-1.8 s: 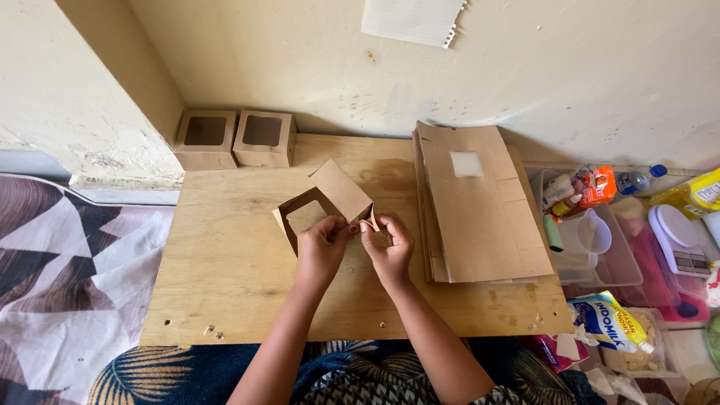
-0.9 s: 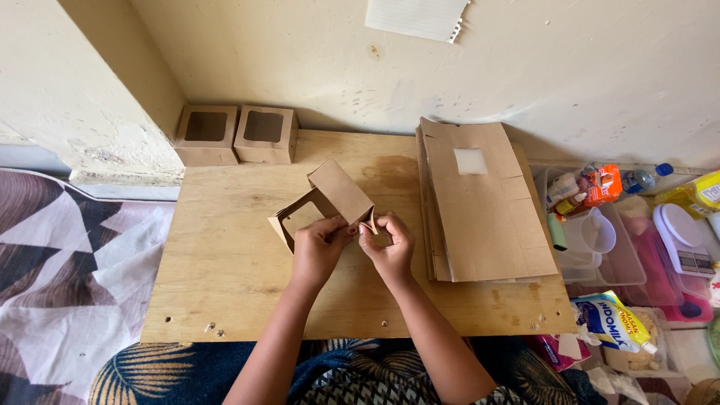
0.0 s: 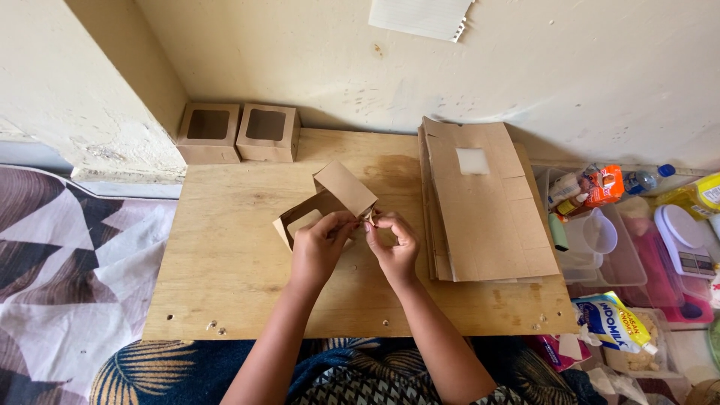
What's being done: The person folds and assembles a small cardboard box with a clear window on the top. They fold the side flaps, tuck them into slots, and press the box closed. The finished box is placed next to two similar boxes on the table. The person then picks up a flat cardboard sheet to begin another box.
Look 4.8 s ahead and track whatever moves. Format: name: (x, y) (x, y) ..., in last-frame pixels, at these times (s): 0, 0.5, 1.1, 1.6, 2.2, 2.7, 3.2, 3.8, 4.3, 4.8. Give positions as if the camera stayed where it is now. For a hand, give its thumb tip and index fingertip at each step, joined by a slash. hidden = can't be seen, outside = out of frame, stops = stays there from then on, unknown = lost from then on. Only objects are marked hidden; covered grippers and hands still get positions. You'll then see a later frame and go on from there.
small brown cardboard box with clear window: (328, 209) (321, 219) (321, 230) (330, 248) (327, 217) (329, 211) (324, 207) (334, 203) (338, 222) (337, 222)
left hand: (353, 225)/(354, 222) (353, 226)/(348, 226) (356, 234)/(340, 245) (360, 228)/(348, 229) (351, 214)/(344, 216) (340, 201)/(332, 218) (355, 208)/(348, 211) (353, 242)/(358, 222) (352, 246)/(354, 238) (357, 243)/(358, 238)
right hand: (366, 223)/(372, 227) (358, 231)/(366, 233) (351, 240)/(361, 239) (361, 230)/(363, 233) (373, 219)/(369, 209) (345, 232)/(362, 200) (346, 234)/(376, 202) (354, 233)/(385, 207) (360, 257)/(379, 240) (367, 253)/(378, 237)

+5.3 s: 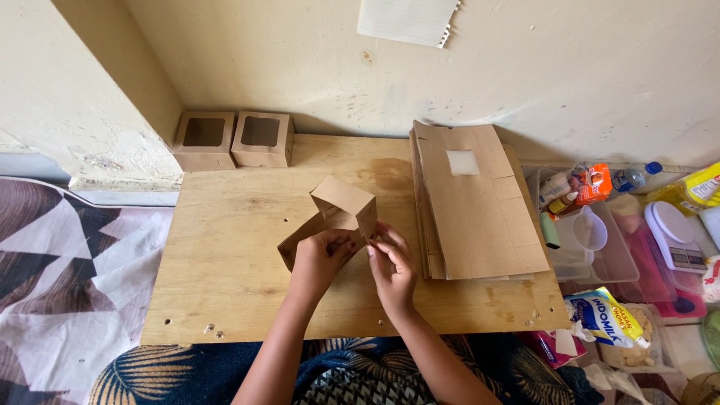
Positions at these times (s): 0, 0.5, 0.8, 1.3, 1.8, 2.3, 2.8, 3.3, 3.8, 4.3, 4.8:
left hand: (352, 245)/(352, 240) (355, 245)/(354, 240) (356, 246)/(354, 241) (357, 246)/(355, 242) (356, 247)/(356, 242) (355, 248)/(356, 243) (356, 246)/(357, 241) (343, 244)/(354, 236) (353, 249)/(357, 245) (349, 253)/(348, 253) (354, 254)/(356, 257)
right hand: (369, 249)/(370, 242) (372, 247)/(369, 244) (372, 247)/(368, 244) (372, 247)/(370, 245) (372, 246)/(370, 247) (365, 246)/(365, 249) (363, 250)/(370, 247) (361, 248)/(364, 246) (357, 254)/(360, 253) (354, 256)/(362, 254) (350, 262)/(360, 259)

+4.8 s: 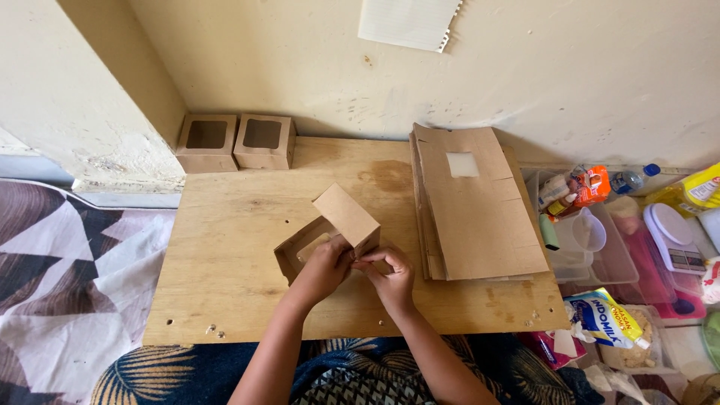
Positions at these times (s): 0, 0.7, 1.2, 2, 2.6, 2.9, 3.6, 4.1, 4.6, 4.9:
small brown cardboard box with clear window: (327, 235) (326, 250) (328, 234) (333, 224) (345, 217) (329, 219) (335, 225) (340, 228) stops
left hand: (353, 255)/(355, 257) (349, 259)/(344, 246) (355, 259)/(344, 258) (342, 250)/(331, 254) (319, 228)/(285, 213) (316, 234)/(285, 198) (315, 215)/(311, 204) (316, 218)/(310, 211) (315, 218)/(309, 211) (322, 223)/(313, 204)
right hand: (349, 262)/(359, 259) (359, 255)/(373, 238) (368, 250)/(380, 250) (348, 264)/(396, 216) (341, 272)/(394, 225) (369, 255)/(370, 227) (345, 227)/(362, 191) (353, 216)/(360, 205) (362, 216)/(381, 230) (366, 207)/(383, 223)

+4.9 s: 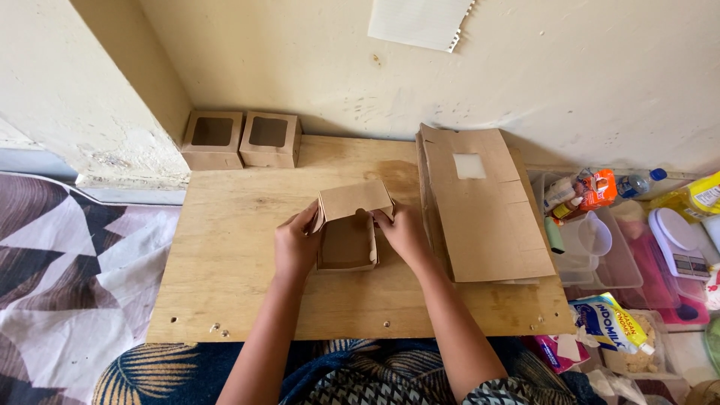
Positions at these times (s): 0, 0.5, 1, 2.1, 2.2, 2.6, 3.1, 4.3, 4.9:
small brown cardboard box with clear window: (349, 224) (346, 229) stops
left hand: (327, 223)/(319, 202) (321, 222)/(314, 208) (312, 230)/(317, 206) (301, 238)/(324, 209) (301, 242)/(322, 207) (318, 263)/(311, 205) (299, 255)/(309, 201) (308, 264)/(326, 219) (360, 263)/(356, 230)
right hand: (371, 207)/(388, 223) (372, 214)/(374, 214) (373, 216)/(366, 209) (370, 228)/(361, 205) (369, 232)/(360, 206) (364, 237)/(359, 206) (368, 231)/(358, 207) (384, 254)/(370, 215) (371, 248)/(375, 210)

